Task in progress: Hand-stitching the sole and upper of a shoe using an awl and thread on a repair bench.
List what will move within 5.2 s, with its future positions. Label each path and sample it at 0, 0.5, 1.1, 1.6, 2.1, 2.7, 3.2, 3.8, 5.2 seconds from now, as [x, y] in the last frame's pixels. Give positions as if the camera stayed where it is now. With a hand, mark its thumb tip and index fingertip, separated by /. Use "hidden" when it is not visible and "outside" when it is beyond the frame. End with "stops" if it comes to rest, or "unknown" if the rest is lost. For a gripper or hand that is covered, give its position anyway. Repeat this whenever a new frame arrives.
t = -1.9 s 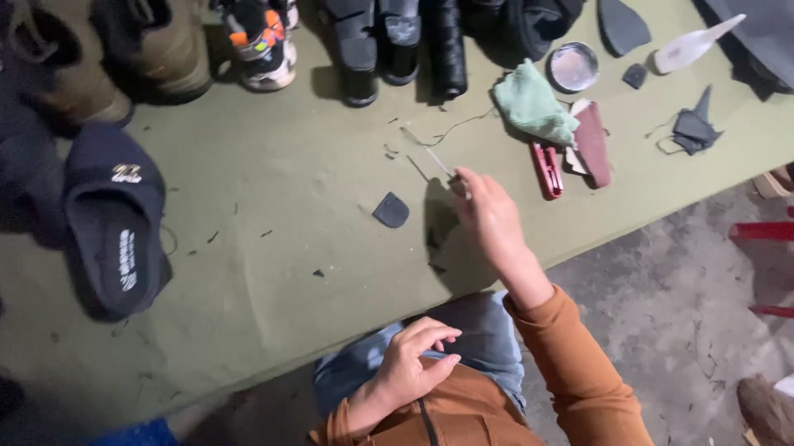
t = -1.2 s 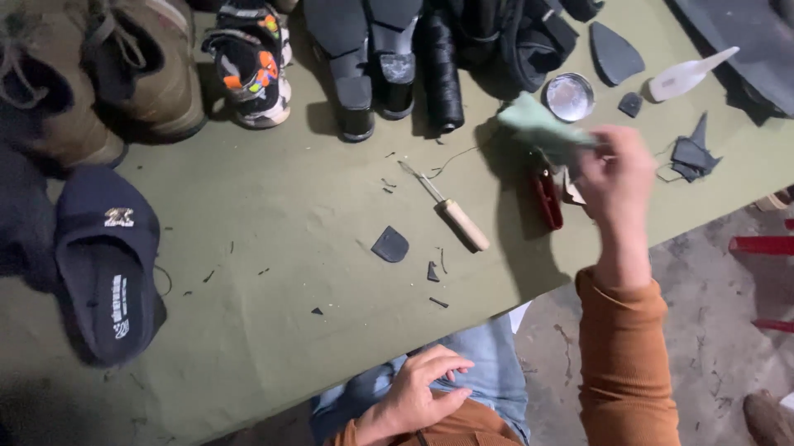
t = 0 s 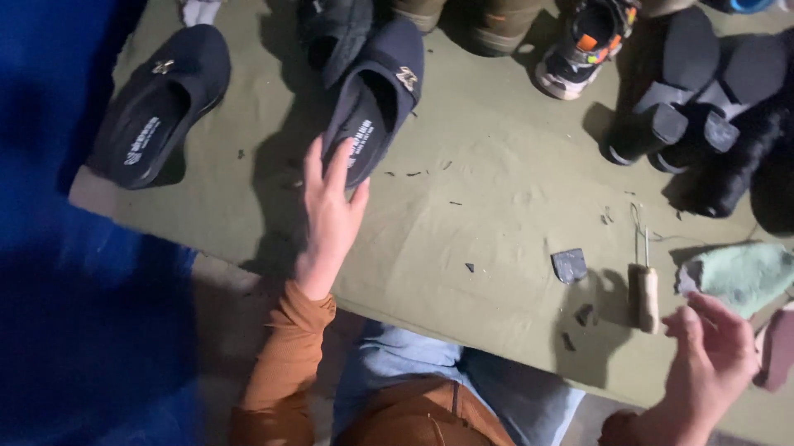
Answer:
navy loafer with buckle: [376, 102] [484, 182] [556, 250] [565, 255] [580, 270] [551, 250] [552, 247] [564, 230] [565, 239]
left hand: [359, 175]/[350, 143] [417, 241]/[443, 219] [519, 305]/[531, 287] [530, 336]/[553, 322] [559, 378]/[569, 370] [537, 312]/[534, 273] [521, 253]/[532, 246] [530, 230]/[546, 223] [531, 241]/[540, 234]
right hand: [685, 311]/[698, 299] [628, 320]/[639, 305] [569, 327]/[574, 313] [567, 322]/[575, 298] [582, 325]/[584, 304] [600, 323]/[590, 297] [707, 342]/[716, 327] [570, 291]/[605, 270] unknown

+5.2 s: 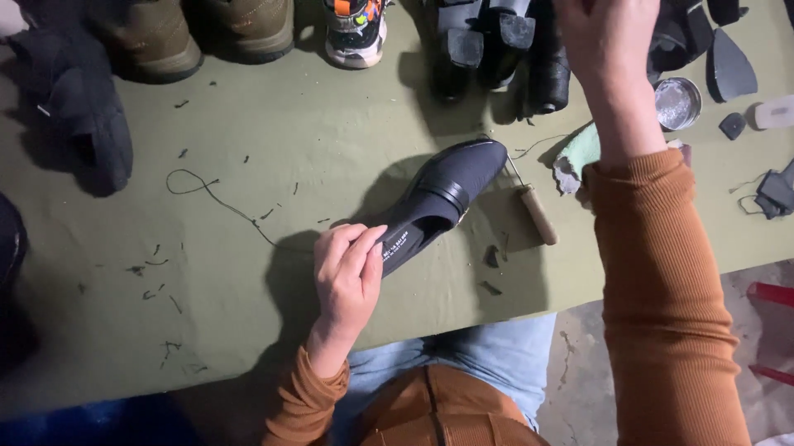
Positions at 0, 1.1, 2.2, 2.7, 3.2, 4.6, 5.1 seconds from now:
navy loafer with buckle: [432, 204] [429, 230] [435, 231] [431, 230] [431, 229] [437, 230] [438, 226]
left hand: [373, 244]/[382, 229] [373, 271]/[380, 259] [377, 270]/[384, 258] [375, 269]/[383, 256] [374, 271]/[384, 258] [379, 272]/[385, 259] [378, 259]/[378, 249]

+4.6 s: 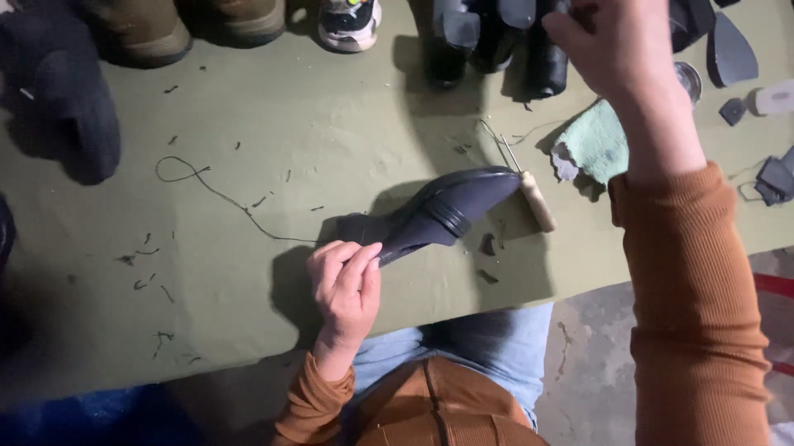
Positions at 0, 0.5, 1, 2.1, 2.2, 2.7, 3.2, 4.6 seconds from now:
wooden-handled awl: [532, 193] [534, 184] [550, 253] [417, 273] [416, 272] [415, 272] [418, 268] [433, 299]
navy loafer with buckle: [429, 216] [432, 218] [410, 210] [415, 217] [412, 218] [409, 219] [413, 215] [440, 239]
left hand: [371, 259]/[377, 246] [370, 245]/[370, 235] [347, 215]/[355, 196] [360, 233]/[367, 219] [360, 233]/[367, 220] [360, 233]/[366, 219] [362, 233]/[368, 218] [366, 235]/[371, 226]
right hand: [574, 26]/[613, 43] [530, 202]/[543, 167] [559, 258]/[552, 230] [424, 286]/[416, 254] [424, 286]/[416, 254] [422, 285]/[416, 253] [422, 283]/[415, 252] [435, 315]/[429, 283]

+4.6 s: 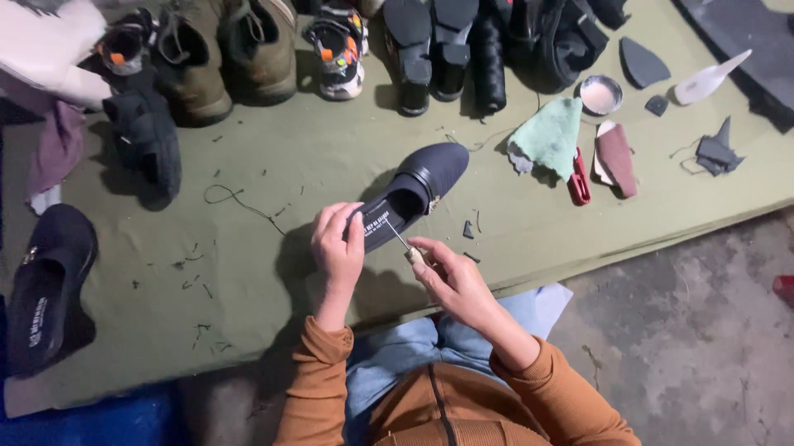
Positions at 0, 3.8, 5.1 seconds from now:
wooden-handled awl: [413, 255] [517, 198] [522, 211]
left hand: [357, 212]/[361, 205] [313, 307]/[296, 319] [383, 247]/[378, 236]
right hand: [415, 266]/[409, 244] [550, 200]/[563, 186] [523, 228]/[531, 208]

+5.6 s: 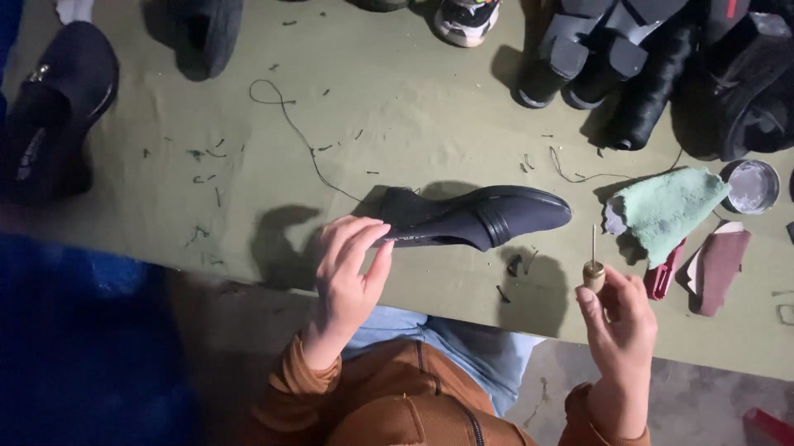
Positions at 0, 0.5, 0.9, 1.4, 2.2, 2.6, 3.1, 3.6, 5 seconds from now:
wooden-handled awl: [593, 274] [482, 291] [469, 253] [457, 234] [456, 237] [450, 240] [449, 241] [448, 251] [451, 248]
navy loafer with buckle: [465, 219] [472, 217] [476, 193] [477, 184] [479, 189] [482, 191] [481, 192] [483, 198] [477, 176]
left hand: [386, 239]/[385, 228] [417, 229]/[418, 201] [419, 180]/[427, 169] [411, 165]/[423, 146] [412, 181]/[422, 167] [418, 185]/[424, 173] [421, 188]/[425, 177] [419, 198]/[423, 195] [420, 214]/[414, 196]
right hand: [582, 292]/[598, 269] [483, 312]/[481, 277] [468, 276]/[469, 243] [458, 255]/[458, 222] [459, 259]/[457, 225] [450, 259]/[450, 223] [452, 260]/[449, 223] [447, 269]/[453, 237] [448, 265]/[455, 232]

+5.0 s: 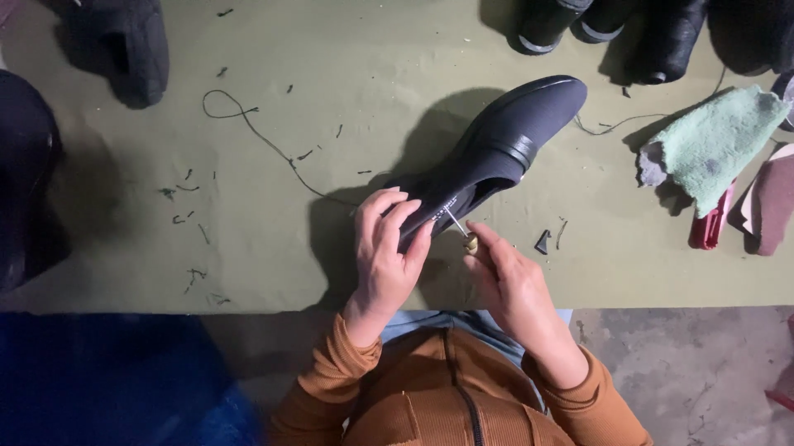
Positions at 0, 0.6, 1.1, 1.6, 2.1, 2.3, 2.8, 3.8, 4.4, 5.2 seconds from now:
wooden-handled awl: [470, 243] [452, 195] [467, 208] [525, 260] [522, 265] [517, 244] [522, 241] [523, 236] stops
navy loafer with buckle: [486, 155] [473, 137] [475, 142] [486, 172] [491, 175] [489, 172] [492, 171] [489, 174] [487, 176] [491, 169]
left hand: [429, 220]/[419, 202] [403, 175]/[405, 161] [406, 180]/[410, 165] [421, 243]/[409, 236] [417, 215]/[436, 203] [419, 202]/[406, 225] [417, 211]/[422, 210] [418, 206]/[425, 204] [414, 194]/[421, 192] [434, 238]/[421, 196]
right hand: [471, 262]/[472, 225] [464, 222]/[461, 189] [477, 232]/[470, 202] [529, 282]/[522, 251] [526, 291]/[522, 252] [525, 260]/[519, 233] [527, 255]/[519, 225] [528, 253]/[520, 223] [525, 253]/[520, 225] [522, 251]/[519, 215]

